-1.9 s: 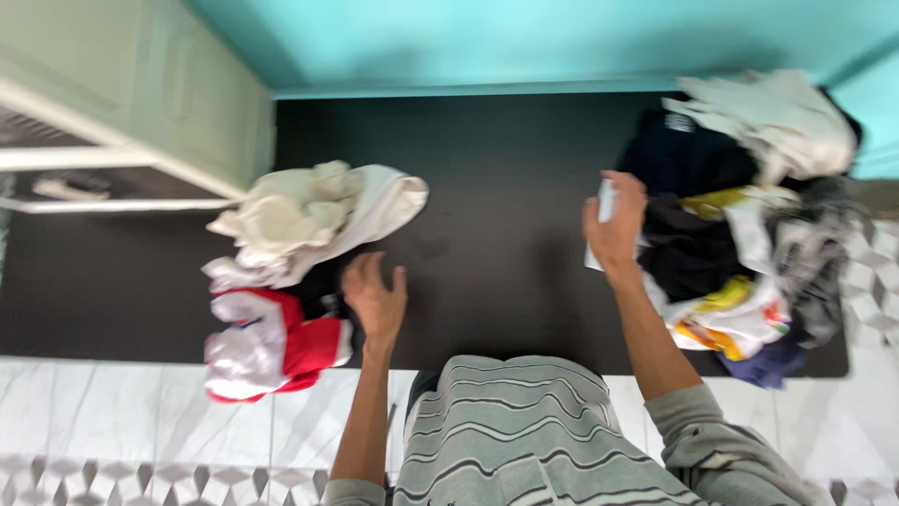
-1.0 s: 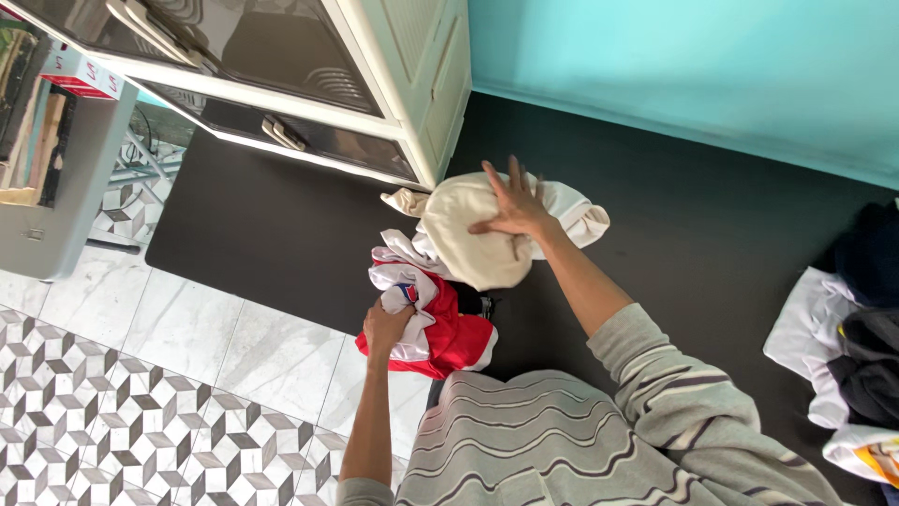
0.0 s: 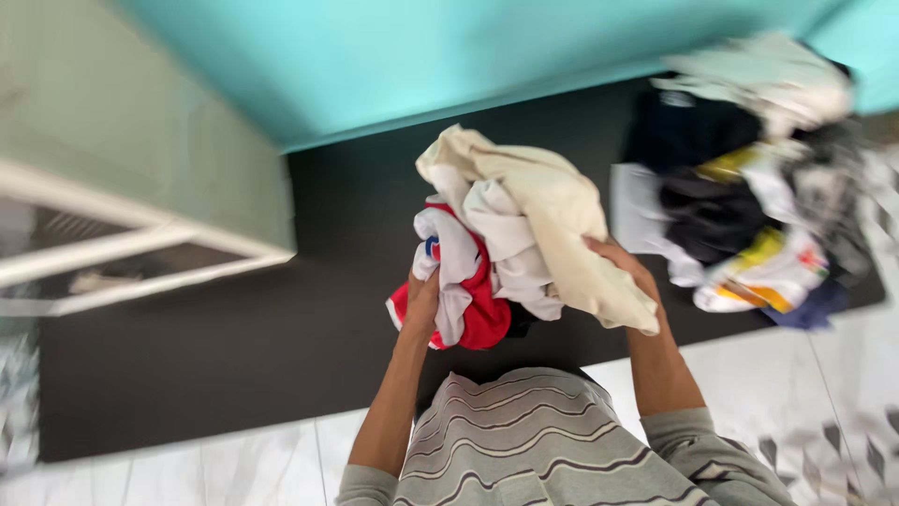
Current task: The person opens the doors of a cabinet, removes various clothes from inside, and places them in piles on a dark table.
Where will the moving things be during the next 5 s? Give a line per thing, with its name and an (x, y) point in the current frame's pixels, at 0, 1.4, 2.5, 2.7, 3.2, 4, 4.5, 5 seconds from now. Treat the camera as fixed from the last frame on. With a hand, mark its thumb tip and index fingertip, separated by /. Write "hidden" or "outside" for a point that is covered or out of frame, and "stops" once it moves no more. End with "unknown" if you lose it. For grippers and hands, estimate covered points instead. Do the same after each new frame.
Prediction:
bundle of cream, white and red clothes: (513, 246) (779, 180) (730, 183) stops
left hand: (445, 264)/(445, 247) (658, 236)/(627, 204) (515, 269)/(496, 252) (464, 295)/(449, 279) (409, 334)/(397, 316) (364, 361)/(350, 346) (234, 394)/(224, 378) (177, 343)/(155, 327)
right hand: (588, 244)/(574, 216) outside (615, 227)/(626, 196) (541, 276)/(540, 243) (451, 337)/(441, 307) (412, 354)/(403, 325) (283, 396)/(276, 365) (210, 357)/(217, 318)

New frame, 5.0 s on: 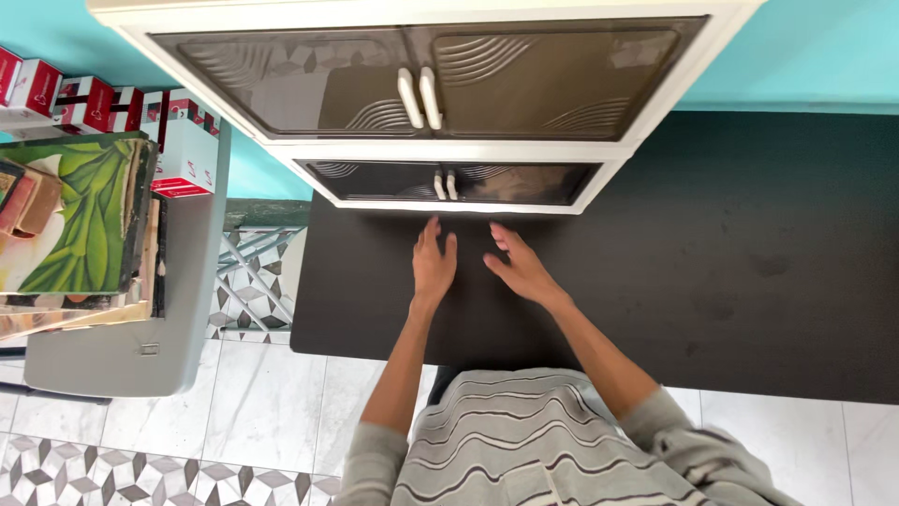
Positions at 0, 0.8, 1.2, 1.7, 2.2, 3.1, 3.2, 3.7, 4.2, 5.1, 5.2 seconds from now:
smoky translucent cabinet door: (372, 180) (363, 182) (333, 211) (321, 208) (342, 191) stops
smoky translucent cabinet door: (520, 183) (525, 189) (570, 211) (631, 216) (646, 202) stops
white ribbed garment: hidden (524, 155) (524, 155) (524, 155) (524, 155) (524, 155) (549, 131) (541, 117) (515, 185) (540, 213) (540, 213)
purple patterned garment: hidden (444, 154) (444, 154) (444, 154) (444, 154) (444, 154) (487, 123) (479, 118) (460, 124) (456, 158) (448, 173)
left hand: (452, 237)/(435, 216) (435, 240)/(412, 218) (347, 259)/(328, 258) (330, 262)/(278, 269) (442, 298)/(413, 277) (490, 156)/(456, 115) (496, 148)/(466, 108) (494, 145)/(464, 99) (467, 147)/(454, 117) (416, 184)/(398, 163) (400, 170)/(382, 158)
right hand: (486, 259)/(493, 226) (466, 255)/(478, 222) (554, 282)/(577, 272) (658, 279)/(659, 273) (620, 315)/(609, 311) (539, 143)/(592, 106) (530, 140)/(583, 100) (533, 134)/(558, 97) (519, 226)/(518, 196) (459, 213)/(466, 177) (459, 239)/(456, 214)

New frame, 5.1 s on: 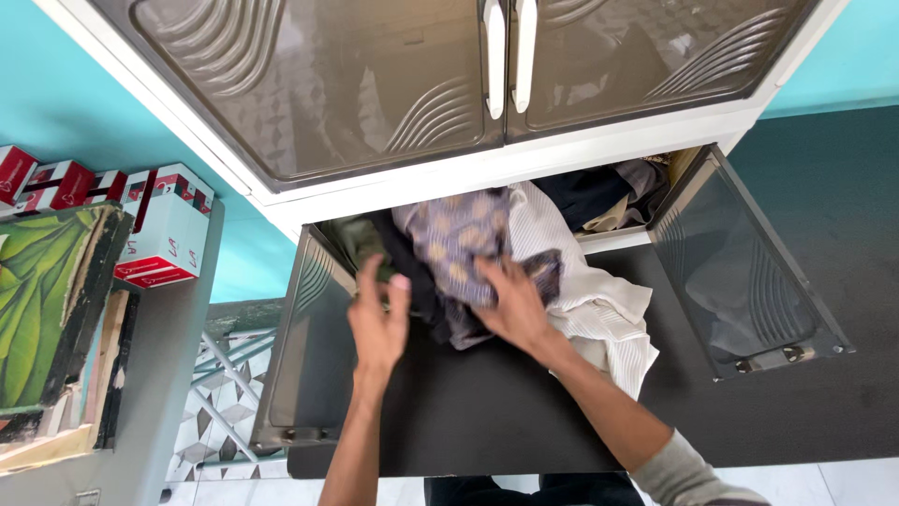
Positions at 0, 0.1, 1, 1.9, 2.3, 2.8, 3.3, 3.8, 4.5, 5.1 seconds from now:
white ribbed garment: (590, 295) (590, 295) (592, 272) (546, 310) (555, 325) stops
purple patterned garment: (464, 246) (455, 269) (502, 473) stops
olive green garment: (358, 246) (358, 246) (369, 309) (396, 379) stops
charcoal printed garment: (410, 274) (410, 274) (465, 298) (454, 341) (454, 341) (454, 341) (454, 341) (454, 341) hidden hidden
bunch of grey and navy clothes: (597, 193) (597, 193) (597, 193) (597, 193) (597, 193) (597, 193) (597, 193) (557, 212) (576, 316) (575, 336)
maroon garment: hidden hidden hidden (490, 208) (490, 208) (490, 208) (490, 208) (490, 208) (488, 365) (537, 487)
left hand: (409, 279)/(381, 252) (385, 262)/(360, 247) (460, 390)/(461, 358) (434, 337)/(422, 327) (419, 225)/(336, 193) (407, 204)/(351, 167) (495, 282)/(468, 236) (495, 305)/(473, 290) (484, 302)/(479, 277) (453, 274)/(422, 225)
right hand: (472, 305)/(476, 257) (478, 342)/(470, 310) (489, 216)/(497, 176) (560, 375)/(544, 360) (558, 220)/(619, 159) (548, 212)/(597, 147) (538, 220)/(563, 175) (548, 224)/(549, 200) (635, 436)/(612, 388) (571, 489)/(522, 428)

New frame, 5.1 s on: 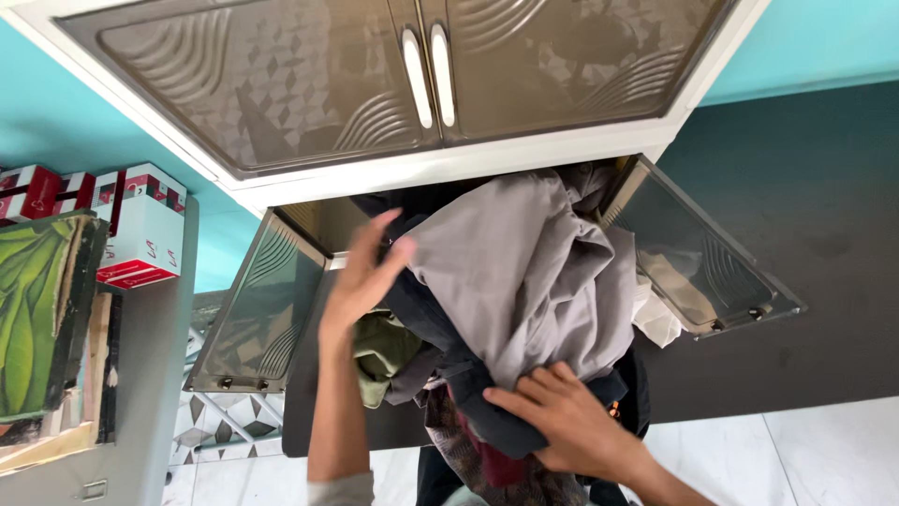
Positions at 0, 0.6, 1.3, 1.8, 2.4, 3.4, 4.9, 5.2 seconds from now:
bunch of grey and navy clothes: (520, 288) (515, 295) (511, 290) (516, 329) (486, 318) (499, 382) outside (872, 151)
orange batik cloth: (537, 192) (537, 192) (522, 169) (614, 259) (797, 411) (552, 313) hidden outside
left hand: (417, 253)/(387, 211) (458, 282)/(404, 253) (450, 278)/(402, 263) (460, 286)/(428, 271) (451, 302)/(435, 293) (451, 333)/(434, 319) outside outside/(860, 34)
right hand: (540, 444)/(491, 392) (515, 178)/(515, 164) (532, 191)/(543, 190) (764, 442)/(775, 417) outside (567, 349)/(587, 289) (883, 246)/(883, 195) outside

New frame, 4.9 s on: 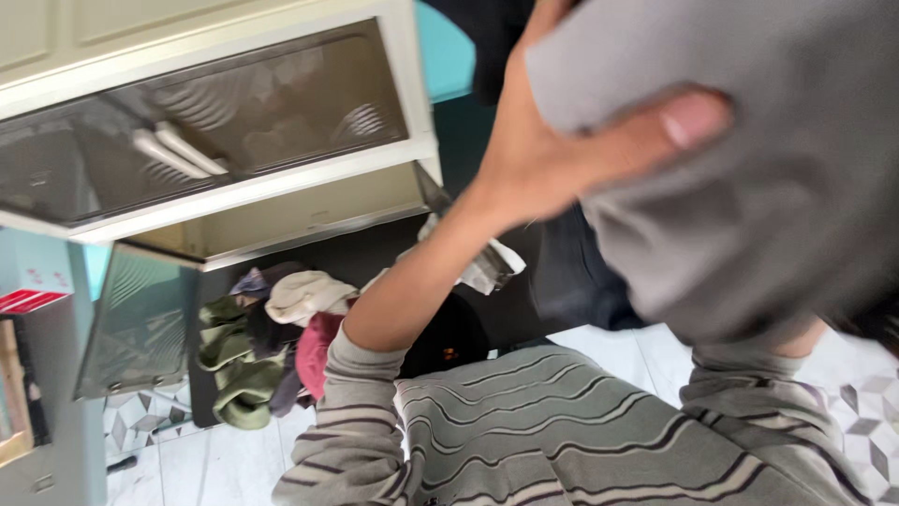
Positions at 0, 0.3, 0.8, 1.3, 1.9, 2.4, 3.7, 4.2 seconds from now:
white ribbed garment: (316, 295) (316, 295) (316, 295) (316, 295) (316, 295) (352, 271) (371, 246) (310, 250)
purple patterned garment: (250, 285) (250, 285) (250, 285) (250, 285) (250, 285) (250, 285) hidden (331, 340)
olive green garment: (236, 368) (236, 368) (236, 368) (236, 368) (236, 368) (236, 368) (312, 332) hidden
charcoal printed garment: (270, 330) (270, 330) (270, 330) (270, 330) (270, 330) (270, 330) (329, 273) (261, 295)
bunch of grey and navy clothes: (716, 183) (643, 114) (568, 223) (572, 193) stops
orange batik cloth: hidden (813, 94) (617, 164) (632, 149) stops
maroon garment: (317, 354) (317, 354) (317, 354) (317, 354) (317, 354) (403, 317) (398, 328) (371, 356)
left hand: (685, 133)/outside (623, 105)/(595, 28) (545, 183)/(520, 151) (459, 226)/(453, 204) (380, 356)/(346, 363) (388, 324)/(369, 305) (375, 339)/(350, 327) (352, 371)/(307, 343)
right hand: (648, 193)/(656, 149) (725, 141)/(722, 104) (612, 198)/(626, 175) (646, 185)/(673, 157) (458, 336)/(477, 268) (435, 311)/(442, 260) (417, 301)/(404, 272) (399, 329)/(394, 282)

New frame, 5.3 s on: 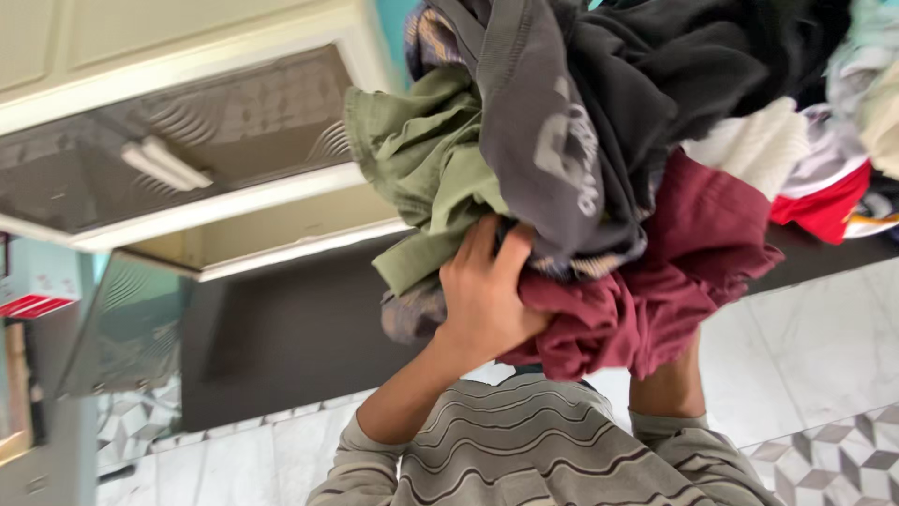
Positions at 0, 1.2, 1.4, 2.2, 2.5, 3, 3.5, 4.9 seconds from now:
smoky translucent cabinet door: (126, 323) (126, 323) (126, 323) (126, 323) (126, 323) (229, 317) (258, 279) (283, 226)
smoky translucent cabinet door: (445, 241) (445, 241) (445, 241) (491, 242) (486, 237) (447, 218) (421, 191) (420, 189)
white ribbed garment: (751, 148) (698, 62) stops
purple patterned garment: (562, 264) (621, 240) stops
olive green garment: (428, 169) (575, 131) stops
charcoal printed garment: (590, 119) (625, 89) stops
maroon garment: (660, 274) (635, 178) (633, 178) (696, 175) stops
left hand: (567, 283)/(538, 222) (603, 201)/(571, 150) (601, 208)/(573, 162) (399, 266)/(391, 257) (255, 328)/(223, 324) (226, 373)/(173, 383) (317, 302)/(306, 314) (390, 263)/(376, 247)
right hand: (646, 240)/(642, 206) (682, 125)/(698, 89) (655, 138)/(665, 106) (528, 313)/(518, 274) (508, 314)/(504, 292) (417, 306)/(411, 278) (366, 252)/(368, 214) (453, 266)/(444, 251)

